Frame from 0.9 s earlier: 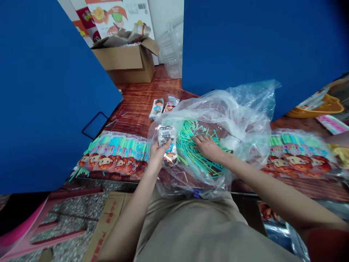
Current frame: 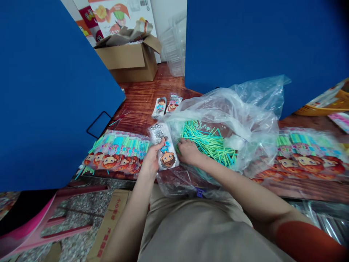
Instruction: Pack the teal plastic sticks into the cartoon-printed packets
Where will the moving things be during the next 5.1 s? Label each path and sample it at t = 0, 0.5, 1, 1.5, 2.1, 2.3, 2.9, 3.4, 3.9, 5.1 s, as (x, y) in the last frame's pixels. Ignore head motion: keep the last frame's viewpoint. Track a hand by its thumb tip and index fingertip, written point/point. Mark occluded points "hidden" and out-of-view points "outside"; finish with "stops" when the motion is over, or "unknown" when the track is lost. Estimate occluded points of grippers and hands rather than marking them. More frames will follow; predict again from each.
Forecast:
stack of empty cartoon packets: (164, 147) (161, 149) (162, 151) (162, 151) (165, 151) (170, 148) (173, 142) (172, 137) stops
left hand: (166, 137)/(167, 140) (163, 139)/(168, 140) (163, 142)/(165, 144) (163, 142)/(165, 144) (168, 142)/(169, 146) (173, 142)/(171, 143) (176, 137)/(172, 136) (174, 132)/(169, 133) (172, 132)/(164, 128) (164, 131)/(164, 134)
right hand: (177, 154)/(179, 149) (177, 153)/(178, 146) (177, 149)/(180, 147) (182, 141)/(183, 141) (185, 159)/(183, 158) (187, 159)/(182, 158) (207, 136)/(204, 135) (211, 121)/(209, 121) (201, 138)/(198, 133) (202, 131)/(205, 135)

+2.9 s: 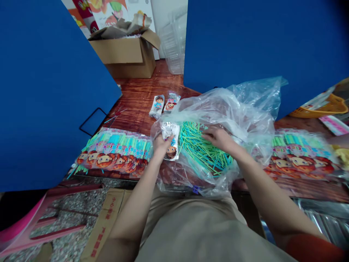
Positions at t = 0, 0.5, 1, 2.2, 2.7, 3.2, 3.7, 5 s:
cartoon-printed packet: hidden hidden hidden (165, 141) (166, 141) (181, 155) (182, 158) (186, 165)
small bunch of teal sticks: hidden hidden hidden (206, 126) (198, 138) (208, 133) (212, 129) (195, 142)
left hand: (174, 136)/(169, 135) (172, 131)/(166, 132) (170, 131)/(161, 127) (162, 130)/(161, 133) (173, 137)/(171, 141) (185, 147)/(184, 150) (185, 148)/(184, 156) (191, 151)/(189, 155)
right hand: (204, 135)/(202, 135) (209, 121)/(207, 121) (199, 138)/(196, 133) (200, 131)/(203, 134) (193, 143)/(195, 146) (206, 129)/(205, 135) (211, 125)/(209, 130) (201, 129)/(191, 131)

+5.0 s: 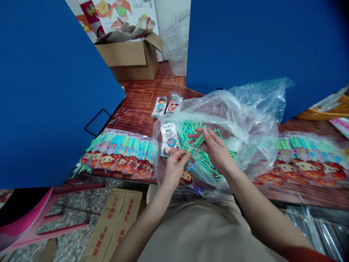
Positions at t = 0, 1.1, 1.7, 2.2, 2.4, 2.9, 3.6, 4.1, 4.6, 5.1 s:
cartoon-printed packet: (188, 167) (178, 166) (180, 165) (179, 166) (178, 165) (184, 164) (187, 166) (190, 167) stops
small bunch of teal sticks: (196, 144) (181, 157) (183, 155) (182, 155) (181, 155) (188, 154) (192, 157) (195, 157) hidden hidden
a few teal sticks: hidden hidden hidden hidden (197, 134) (209, 125) (210, 130) (205, 137) (205, 139) (201, 145)
left hand: (192, 153)/(190, 157) (179, 155)/(177, 155) (182, 153)/(180, 153) (181, 153)/(179, 153) (180, 153)/(178, 153) (187, 153)/(185, 155) (193, 154)/(189, 156) (195, 155)/(192, 157) stops
right hand: (203, 131)/(193, 133) (196, 132)/(195, 132) (199, 133)/(199, 135) (195, 138)/(195, 138) (194, 136)/(195, 137) (206, 124)/(207, 127) (210, 128)/(212, 129) (202, 135)/(205, 133) (199, 137)/(205, 135) (200, 138)/(207, 124)

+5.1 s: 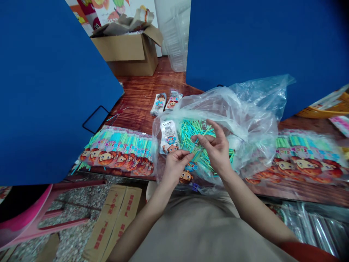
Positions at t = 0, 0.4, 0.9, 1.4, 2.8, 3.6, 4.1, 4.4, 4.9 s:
a few teal sticks: (201, 143) (200, 145) (198, 151) (192, 156) hidden hidden hidden hidden hidden
left hand: (197, 154)/(192, 155) (196, 153)/(193, 155) (195, 152)/(192, 153) (191, 151)/(190, 154) (190, 157)/(185, 158) (190, 157)/(186, 157) (189, 155)/(186, 156) (189, 155)/(187, 157) (188, 155)/(184, 154)
right hand: (199, 136)/(207, 122) (200, 136)/(206, 128) (197, 139)/(198, 131) (195, 146)/(194, 146) (187, 154)/(191, 136) (189, 152)/(193, 133) stops

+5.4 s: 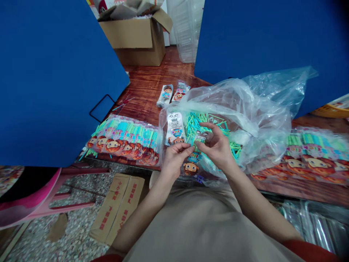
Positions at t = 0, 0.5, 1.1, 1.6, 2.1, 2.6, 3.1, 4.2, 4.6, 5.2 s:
cartoon-printed packet: (193, 155) (183, 158) (181, 158) (188, 157) (190, 158) (194, 159) (136, 139) (132, 142) (132, 139) (132, 139)
cartoon-printed packet: hidden hidden hidden hidden hidden hidden hidden (173, 132) (174, 130) (182, 142)
single green stick: hidden hidden (206, 123) (210, 125) (199, 139) (197, 150) hidden hidden hidden hidden
left hand: (197, 147)/(192, 147) (183, 148)/(179, 149) (183, 146)/(179, 147) (190, 144)/(188, 147) (192, 143)/(191, 145) (197, 147)/(195, 148) (139, 134)/(134, 131) (138, 135)/(140, 131) (164, 126)/(164, 121) (185, 130)/(186, 135)
right hand: (195, 142)/(199, 126) (206, 130)/(204, 127) (202, 123)/(203, 125) (212, 121)/(212, 118) (199, 132)/(204, 131) (199, 146)/(199, 145) (187, 144)/(187, 139) (177, 114)/(178, 117) (179, 112)/(178, 113) (189, 123)/(193, 129)

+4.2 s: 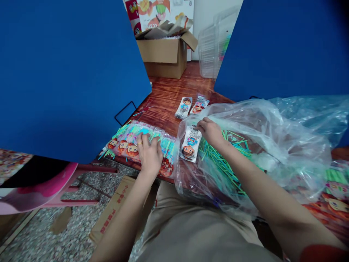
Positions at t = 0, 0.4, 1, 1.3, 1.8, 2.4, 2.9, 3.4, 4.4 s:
cartoon-printed packet: (191, 143) (194, 142) (205, 158) (215, 186) (202, 175) (199, 171) (200, 156) (197, 145) (195, 173)
small bunch of teal sticks: hidden hidden hidden hidden hidden (223, 145) (225, 143) (238, 137) (221, 148)
left hand: (158, 143)/(161, 139) (186, 138)/(186, 133) (209, 146)/(208, 151) (222, 171)/(218, 173) (205, 163)/(202, 166) (200, 158)/(197, 161) (197, 144)/(198, 150) (193, 129)/(196, 122) (201, 158)/(201, 161)
right hand: (197, 126)/(197, 129) (201, 125)/(198, 126) (215, 140)/(218, 146) (226, 164)/(229, 169) (219, 146)/(220, 142) (218, 146)/(218, 146) (219, 144)/(222, 148) (230, 141)/(237, 149) (218, 149)/(218, 150)

